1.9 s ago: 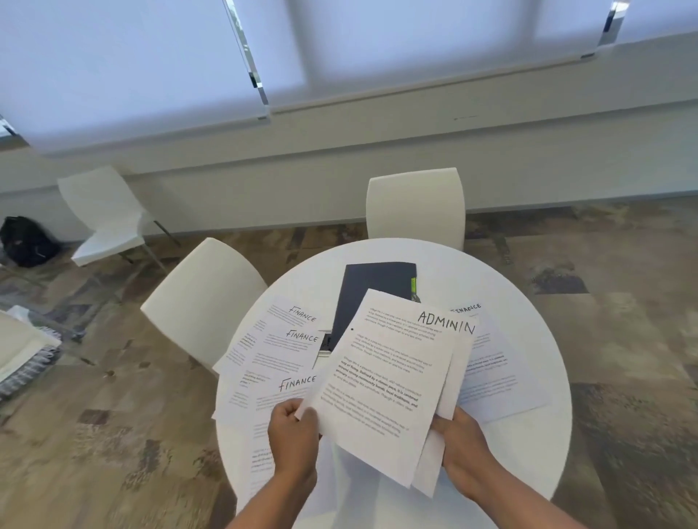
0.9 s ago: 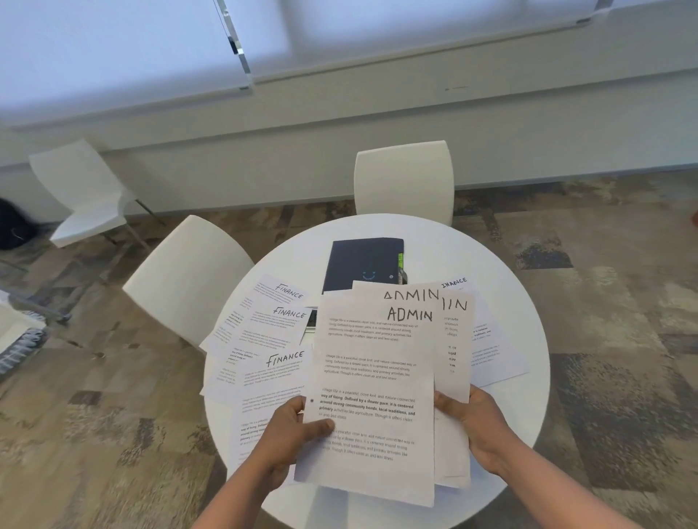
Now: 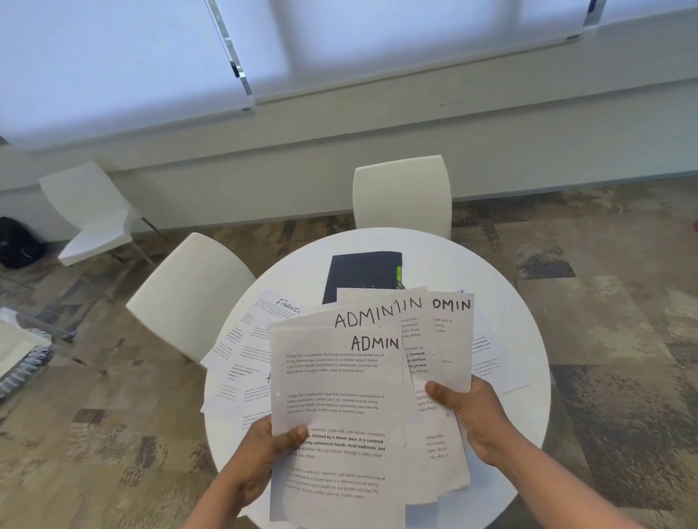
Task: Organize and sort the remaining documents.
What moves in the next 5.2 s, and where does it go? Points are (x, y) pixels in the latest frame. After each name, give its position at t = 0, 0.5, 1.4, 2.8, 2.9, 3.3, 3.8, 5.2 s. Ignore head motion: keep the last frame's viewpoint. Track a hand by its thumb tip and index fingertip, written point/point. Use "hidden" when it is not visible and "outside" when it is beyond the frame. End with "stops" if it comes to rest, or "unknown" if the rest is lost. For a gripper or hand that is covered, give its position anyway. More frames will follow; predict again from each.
stack of ADMIN papers: (360, 412) (361, 408) (384, 419) (362, 386) (340, 359) (357, 364) (366, 385) (377, 412)
left hand: (308, 438)/(313, 424) (316, 417)/(322, 404) (344, 429)/(342, 407) (329, 408)/(331, 395) (317, 395)/(317, 378) (327, 398)/(323, 381) (305, 396)/(304, 384) (301, 404)/(316, 399)
right hand: (426, 387)/(425, 373) (412, 374)/(401, 371) (423, 429)/(410, 410) (424, 418)/(419, 406) (428, 408)/(427, 395) (420, 404)/(413, 392) (435, 394)/(427, 383) (439, 417)/(447, 382)

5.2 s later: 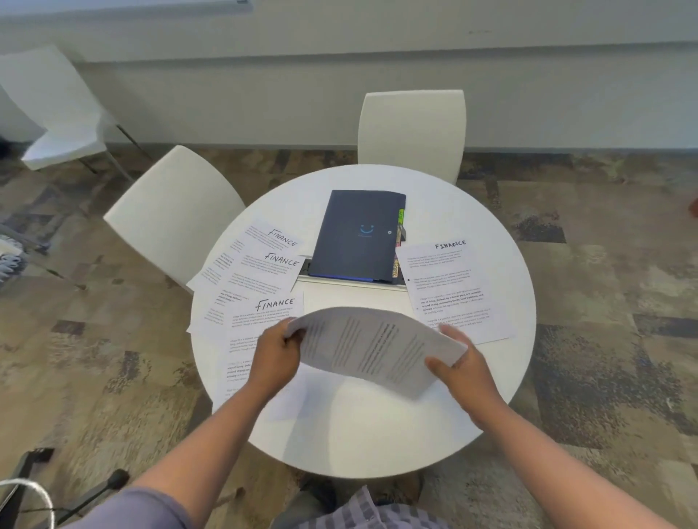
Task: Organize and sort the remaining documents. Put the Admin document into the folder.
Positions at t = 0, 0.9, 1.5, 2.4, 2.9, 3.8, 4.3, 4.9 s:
stack of ADMIN papers: (371, 347) (372, 285) (428, 300) (457, 292) (465, 277) (460, 237) (456, 237) (448, 232)
dark blue expanding folder: (360, 235) (360, 235) (360, 235) (360, 235) (360, 235) (404, 179) (410, 169) (407, 161)
left hand: (294, 332)/(311, 329) (294, 286)/(293, 261) (369, 323)/(380, 313) (388, 338)/(399, 337) (369, 310)/(372, 310) (399, 266)/(369, 241) (386, 256)/(383, 237) (344, 218)/(346, 203)
right hand: (431, 357)/(442, 326) (416, 310)/(404, 299) (477, 318)/(467, 308) (496, 314)/(486, 307) (500, 295)/(493, 288) (489, 248)/(483, 241) (486, 247)/(479, 241) (478, 241)/(472, 237)

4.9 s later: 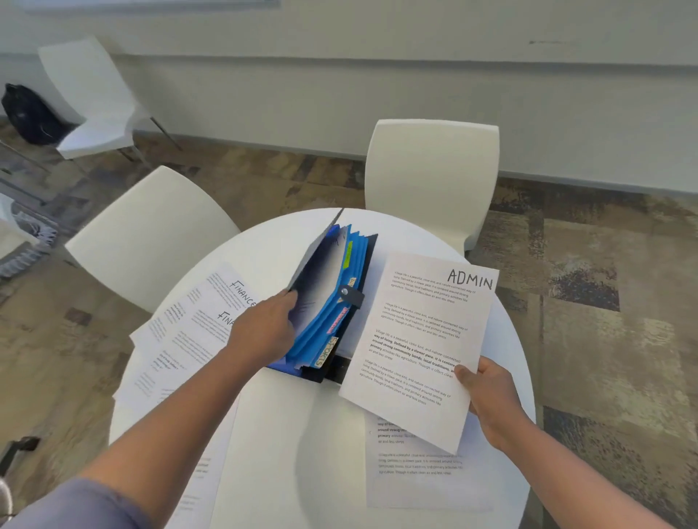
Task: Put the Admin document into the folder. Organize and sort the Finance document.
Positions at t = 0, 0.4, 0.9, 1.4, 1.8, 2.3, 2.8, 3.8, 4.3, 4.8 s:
stack of ADMIN papers: (423, 345) (376, 360) (337, 427) (292, 420) (247, 439) (254, 447) (250, 424) hidden hidden hidden
dark blue expanding folder: (325, 300) (291, 345) (285, 389) (289, 394) (280, 399) (273, 396) (287, 403) (286, 398) (340, 371) (333, 316)
left hand: (277, 319)/(291, 291) (234, 370)/(242, 348) (213, 461)/(215, 421) (208, 452)/(213, 464) (213, 451)/(217, 465) (224, 449)/(230, 460) (217, 448)/(221, 461) (255, 482)/(255, 489) (278, 442)/(253, 387) (265, 359)/(271, 348)
right hand: (460, 369)/(453, 360) (420, 387)/(408, 376) (382, 462)/(364, 453) (354, 486)/(337, 467) (293, 447)/(282, 459) (294, 455)/(283, 463) (264, 434)/(269, 409) (237, 435)/(287, 391) (356, 394)/(346, 360) (367, 335)/(370, 316)

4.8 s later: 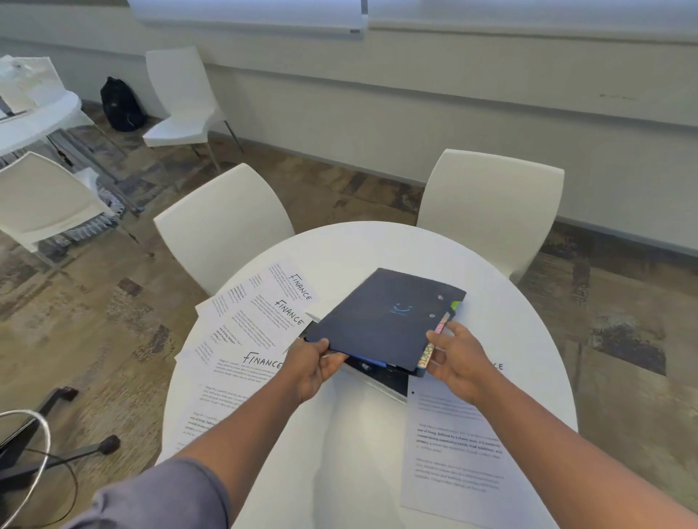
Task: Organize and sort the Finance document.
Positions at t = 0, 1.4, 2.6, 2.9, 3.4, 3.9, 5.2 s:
dark blue expanding folder: (387, 320) (381, 304) stops
FINANCE sheet with bold heading: (464, 442) (453, 461) (212, 483) (239, 450) (273, 425) (265, 420) (306, 477)
FINANCE sheet: (227, 406) (227, 406) (227, 406) (227, 406) (227, 406) (230, 420) (220, 380)
left hand: (327, 345)/(331, 337) (412, 452)/(408, 456) (157, 488)/(169, 473) (176, 481)/(179, 471) (158, 500)/(158, 487) (168, 445)/(155, 420) (132, 430)/(152, 417)
right hand: (428, 339)/(430, 323) (477, 481)/(493, 454) (265, 499)/(259, 485) (291, 459)/(286, 444) (317, 439)/(316, 424) (297, 444)/(296, 431) (347, 505)/(339, 490)

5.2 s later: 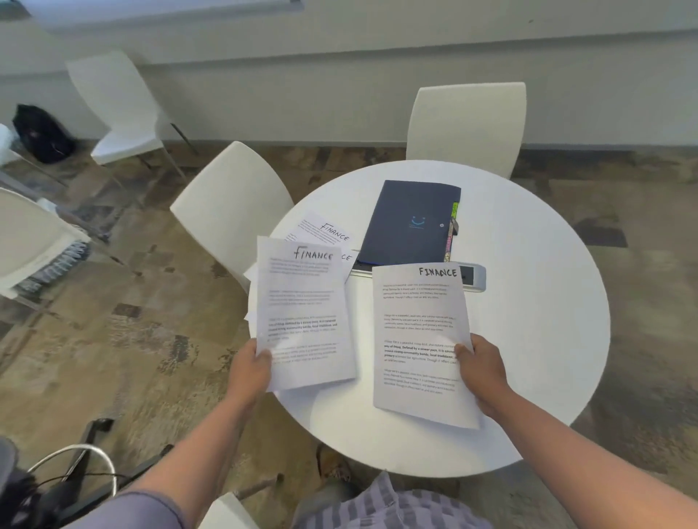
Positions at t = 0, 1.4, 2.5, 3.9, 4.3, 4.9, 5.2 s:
FINANCE sheet with bold heading: (423, 340) (450, 259) hidden hidden hidden hidden hidden
FINANCE sheet: (305, 313) (397, 321) (405, 348) (383, 332) (385, 339) (405, 331) (424, 302)
FINANCE sheet: (347, 260) (347, 260) (347, 260) (247, 263) (240, 272) (255, 302) (312, 331)
left hand: (264, 352)/(274, 340) (365, 339)/(366, 327) (369, 354)/(378, 343) (259, 315)/(244, 312) (244, 318)/(252, 314) (244, 350)/(252, 340) (293, 357)/(290, 361)
right hand: (462, 348)/(450, 342) (454, 331)/(442, 312) (453, 352)/(442, 351) (384, 334)/(382, 323) (391, 342)/(390, 331) (407, 342)/(405, 331) (391, 338)/(393, 331)

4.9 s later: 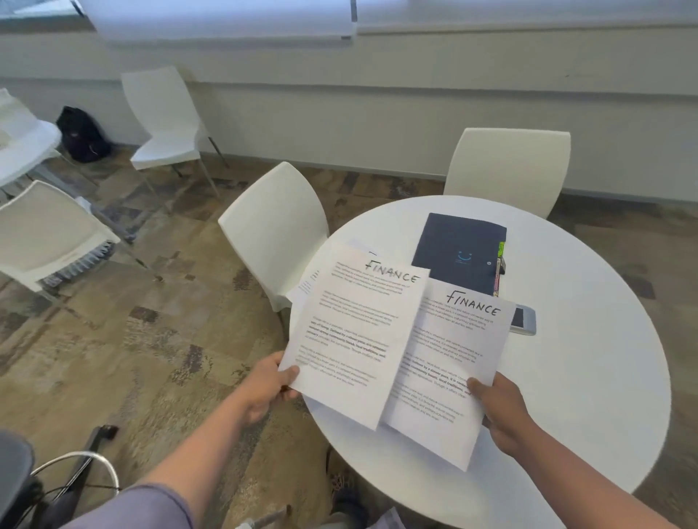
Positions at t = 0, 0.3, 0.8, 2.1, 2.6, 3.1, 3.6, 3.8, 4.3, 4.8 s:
FINANCE sheet: (453, 369) (487, 345) hidden hidden hidden hidden hidden hidden hidden hidden
FINANCE sheet: (356, 334) (417, 365) (454, 383) (390, 310) (382, 302) (420, 319) (515, 353) (541, 368) hidden hidden
FINANCE sheet: (316, 275) (316, 275) (316, 275) (341, 288) (347, 297) (345, 274) (409, 332) (427, 344) (451, 377) (457, 376)
left hand: (299, 375)/(306, 365) (356, 388)/(349, 392) (386, 364)/(392, 354) (322, 307)/(316, 297) (298, 294)/(293, 288) (295, 288)/(300, 284) (358, 352)/(363, 347) (387, 361)/(384, 357) (424, 359)/(430, 354) (430, 384)/(440, 368)
right hand: (470, 384)/(466, 371) (459, 379)/(459, 371) (500, 361)/(467, 366) (428, 340)/(425, 329) (428, 336)/(427, 327) (455, 345)/(455, 336) (503, 355)/(499, 339) (509, 362)/(501, 345) (519, 361)/(495, 355) (520, 404)/(513, 385)

